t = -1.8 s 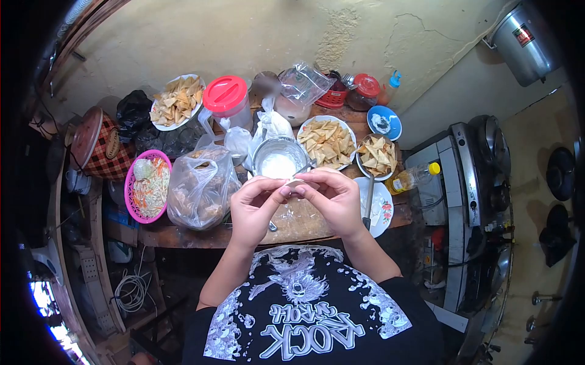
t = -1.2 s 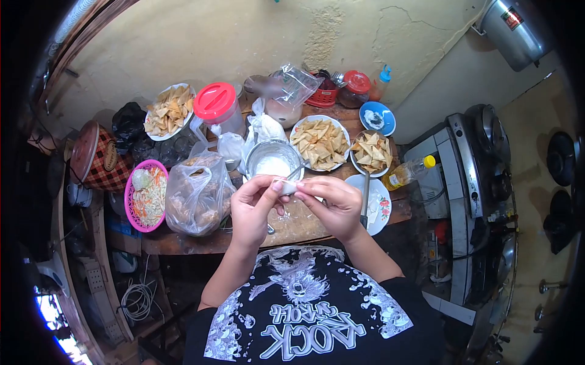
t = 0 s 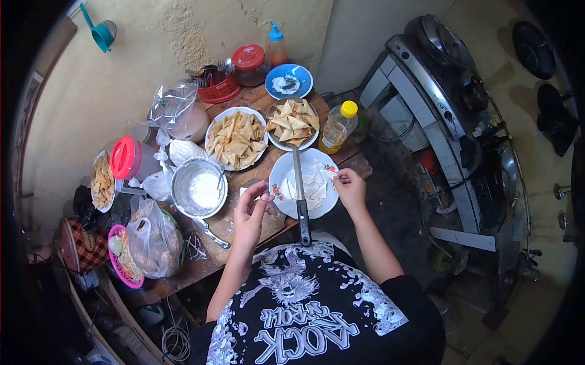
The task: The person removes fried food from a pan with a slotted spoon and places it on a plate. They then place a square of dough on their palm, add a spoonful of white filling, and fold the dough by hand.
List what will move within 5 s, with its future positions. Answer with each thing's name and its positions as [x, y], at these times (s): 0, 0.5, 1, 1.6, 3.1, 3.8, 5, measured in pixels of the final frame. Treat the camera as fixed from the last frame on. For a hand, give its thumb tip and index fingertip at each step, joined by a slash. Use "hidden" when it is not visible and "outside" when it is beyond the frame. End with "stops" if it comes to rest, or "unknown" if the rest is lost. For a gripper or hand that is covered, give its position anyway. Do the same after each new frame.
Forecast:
white dough wrapper: [333, 174] [310, 161] [310, 170] hidden hidden hidden hidden
white dough wrapper: [247, 193] [247, 193] [251, 196] [239, 218] [239, 218] [239, 218] [197, 212]
metal spoon: [220, 179] [220, 179] [220, 179] [220, 179] [213, 196] [224, 183] [180, 160]
left hand: [266, 197]/[264, 183] [251, 209]/[243, 198] [247, 202]/[249, 187] [223, 219]/[215, 216] [205, 211]/[193, 206] [199, 212]/[196, 209] [182, 215]/[183, 209]
right hand: [334, 178]/[336, 175] [308, 160]/[309, 157] [314, 171]/[313, 168] [285, 177]/[282, 169] [210, 197]/[208, 196] [234, 163]/[230, 168] [199, 140]/[183, 149]

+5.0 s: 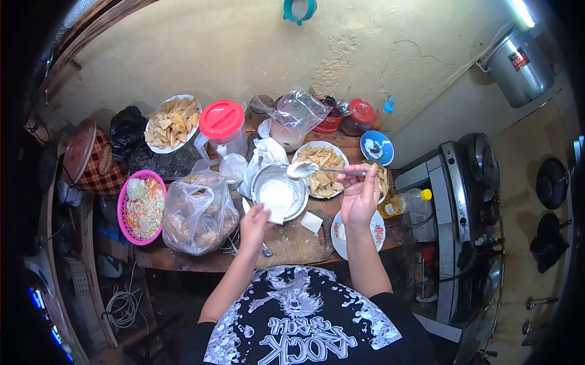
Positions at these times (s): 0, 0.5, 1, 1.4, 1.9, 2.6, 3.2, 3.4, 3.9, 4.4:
white dough wrapper: [275, 214] [280, 192] [286, 196] [287, 197] [289, 198] [290, 200] [287, 203] [286, 202] hidden hidden
metal spoon: [324, 170] [316, 176] [317, 181] [318, 184] stops
left hand: [268, 210]/[268, 205] [265, 189]/[275, 186] [268, 192]/[281, 188] unknown
right hand: [376, 172]/[357, 169] [373, 178]/[351, 178] [375, 187]/[354, 186] [377, 189]/[355, 190] [379, 188]/[359, 188] [380, 190]/[359, 191] [377, 192]/[357, 193] [374, 190]/[356, 191] [370, 190]/[353, 192] [376, 191]/[358, 192]

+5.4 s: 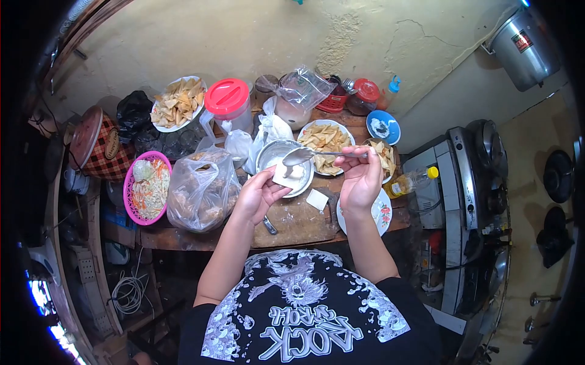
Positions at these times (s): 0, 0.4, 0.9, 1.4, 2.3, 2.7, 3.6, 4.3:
white dough wrapper: [290, 176] [288, 176] [289, 175] [291, 176] [291, 176] [290, 175] [280, 186] [303, 191]
metal spoon: [320, 153] [316, 152] [317, 154] [315, 159] [315, 152] [311, 154] hidden [309, 169]
left hand: [269, 170]/[281, 166] [269, 170]/[282, 167] [271, 168]/[283, 165] [273, 170]/[285, 166] [274, 171]/[284, 167] [272, 169]/[282, 166] [275, 184]/[277, 173] [290, 206]/[295, 196]
right hand: [375, 153]/[358, 154] [372, 148]/[354, 149] [367, 146]/[351, 149] [350, 151]/[339, 157] [359, 136]/[342, 144] [353, 139]/[340, 146] [294, 175]/[290, 173] [311, 179]/[301, 182]

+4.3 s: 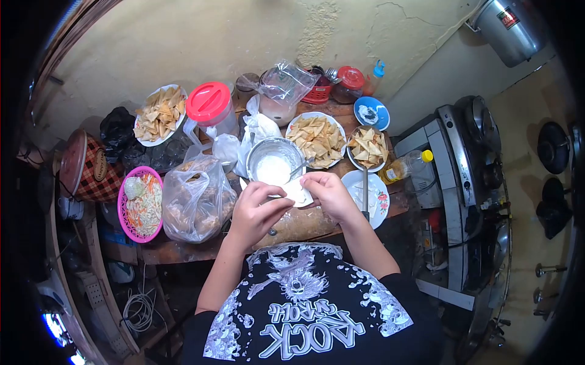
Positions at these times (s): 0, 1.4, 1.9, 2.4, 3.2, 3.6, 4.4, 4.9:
white dough wrapper: [297, 193] [291, 194] [285, 209] [288, 212] hidden hidden hidden hidden
left hand: [286, 209]/[289, 199] [288, 199]/[288, 192] [277, 210]/[279, 204] [280, 206]/[282, 203] [355, 189]/[355, 182] [333, 243]/[332, 242] [445, 232]/[444, 228] [437, 241]/[435, 240]
right hand: [304, 179]/[294, 182] [302, 197]/[298, 189] [291, 214]/[290, 203] [303, 230]/[303, 224] [376, 294]/[375, 290] [347, 338]/[346, 338] [482, 289]/[485, 289] [492, 277]/[497, 277]

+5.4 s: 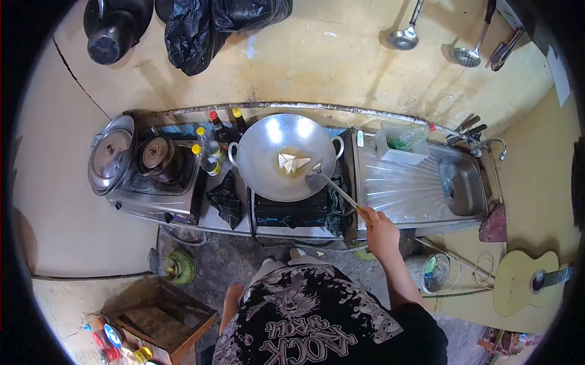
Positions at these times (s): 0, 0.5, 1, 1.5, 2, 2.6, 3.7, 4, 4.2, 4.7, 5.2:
metal spatula with wooden handle: [338, 190] [306, 167] [286, 196] [251, 295] hidden hidden hidden hidden hidden hidden hidden
left hand: [243, 286]/[242, 287] [238, 278]/[237, 276] [227, 293]/[227, 292] [219, 341]/[220, 339] outside outside outside outside outside outside outside
right hand: [367, 224]/[367, 208] [330, 206]/[333, 191] [304, 233]/[314, 219] [245, 339]/[242, 332] outside outside outside outside outside outside outside

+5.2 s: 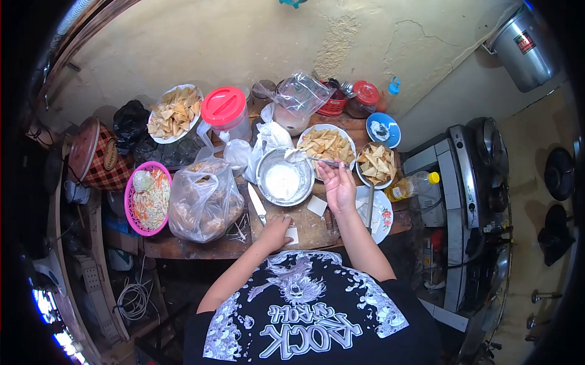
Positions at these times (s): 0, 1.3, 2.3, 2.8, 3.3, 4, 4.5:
white dough wrapper: [291, 235] [280, 177] [281, 181] [282, 181] stops
metal spoon: [315, 159] [315, 173] stops
left hand: [290, 237]/[290, 226] [263, 176]/[275, 172] stops
right hand: [343, 164]/[334, 160] [356, 185]/[346, 179] [350, 180]/[342, 178] [355, 176]/[348, 175] stops

